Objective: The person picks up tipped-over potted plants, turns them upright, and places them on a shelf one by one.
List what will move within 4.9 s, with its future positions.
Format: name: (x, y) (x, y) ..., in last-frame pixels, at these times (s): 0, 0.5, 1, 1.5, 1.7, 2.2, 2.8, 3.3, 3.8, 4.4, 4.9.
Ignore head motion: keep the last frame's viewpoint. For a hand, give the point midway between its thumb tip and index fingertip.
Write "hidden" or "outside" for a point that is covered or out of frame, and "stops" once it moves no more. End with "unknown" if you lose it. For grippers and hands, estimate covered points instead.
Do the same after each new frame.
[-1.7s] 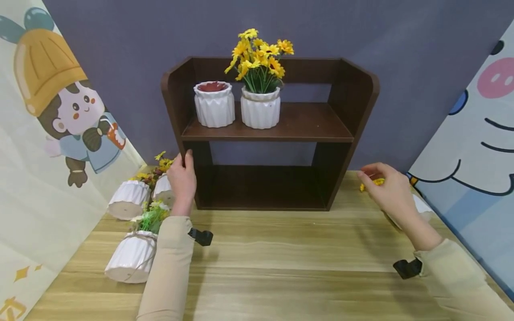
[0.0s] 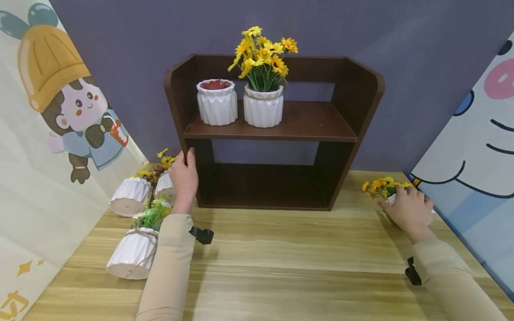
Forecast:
white pot with yellow sunflowers: (404, 203) (403, 204) (405, 206) (405, 208) (402, 206) (398, 202) (398, 202) (398, 201) (397, 203) (396, 204) (389, 198)
right hand: (392, 194) (397, 200) (400, 201) (406, 203) (406, 202) (406, 204) (413, 199) (406, 197) (407, 200) (407, 198) (399, 198)

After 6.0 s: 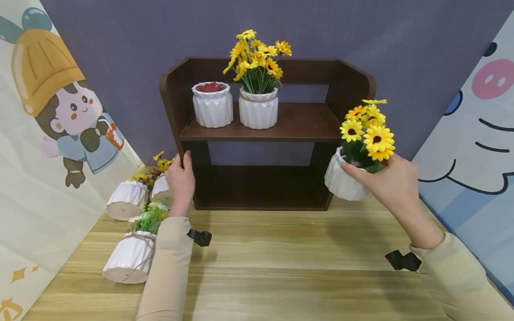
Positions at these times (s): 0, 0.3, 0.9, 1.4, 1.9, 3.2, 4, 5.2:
white pot with yellow sunflowers: (351, 169) (344, 158) (332, 132) (323, 118) (316, 110) (308, 103) stops
left hand: (188, 158) (188, 157) (187, 158) (187, 158) (187, 158) (188, 158) (187, 156) (154, 190)
right hand: (360, 165) (353, 151) (338, 117) (327, 103) (319, 97) (326, 81) (364, 117) (350, 145)

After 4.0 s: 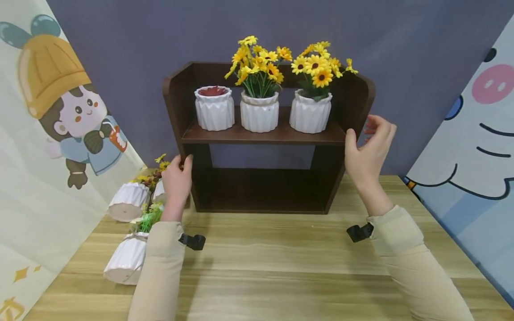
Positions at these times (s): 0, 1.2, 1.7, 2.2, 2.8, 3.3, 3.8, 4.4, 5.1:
white pot with multicolored daisies: (132, 253) (132, 253) (132, 253) (143, 252) (143, 252) (143, 252) (144, 252) (149, 242) (159, 231)
left hand: (189, 158) (156, 192) (149, 212) (153, 225) (153, 228) (149, 230) (150, 232) (151, 224) (158, 211)
right hand: (363, 121) (350, 149) stops

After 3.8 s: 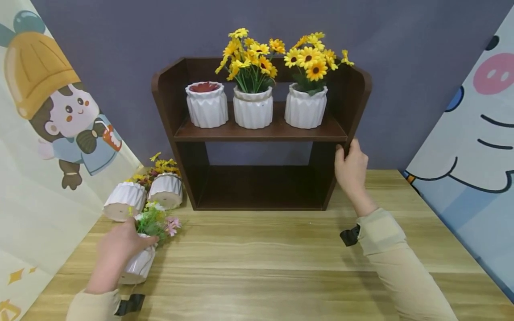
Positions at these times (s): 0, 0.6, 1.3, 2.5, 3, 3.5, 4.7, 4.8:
white pot with multicolored daisies: (137, 253) (142, 244) (152, 232) (153, 232) (153, 232) (155, 231) (160, 230) (162, 230)
left hand: (145, 232) (146, 225) (152, 211) (145, 218) (142, 217) (143, 217) (156, 218) (159, 218)

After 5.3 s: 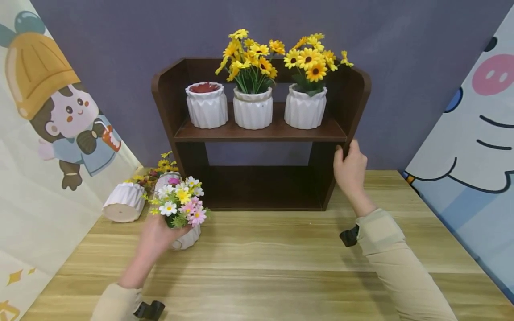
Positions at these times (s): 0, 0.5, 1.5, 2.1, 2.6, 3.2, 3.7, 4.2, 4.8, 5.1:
white pot with multicolored daisies: (183, 228) (200, 225) (230, 209) (241, 201) (248, 197) (260, 193) (276, 191) (283, 189) (291, 188) (291, 188)
left hand: (183, 217) (201, 214) (232, 200) (242, 188) (250, 184) (262, 180) (278, 180) (287, 179) (294, 177) (295, 177)

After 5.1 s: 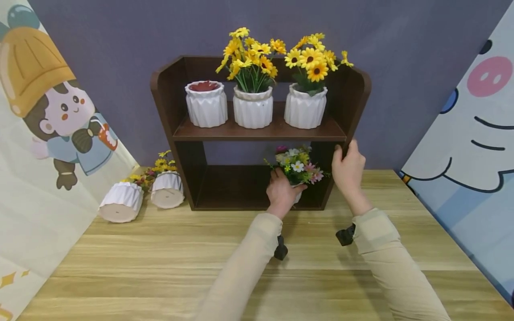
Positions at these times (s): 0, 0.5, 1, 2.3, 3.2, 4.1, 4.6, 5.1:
left hand: (294, 177) (292, 177) (286, 176) (219, 190) (169, 182) (169, 175) (171, 175) (172, 178)

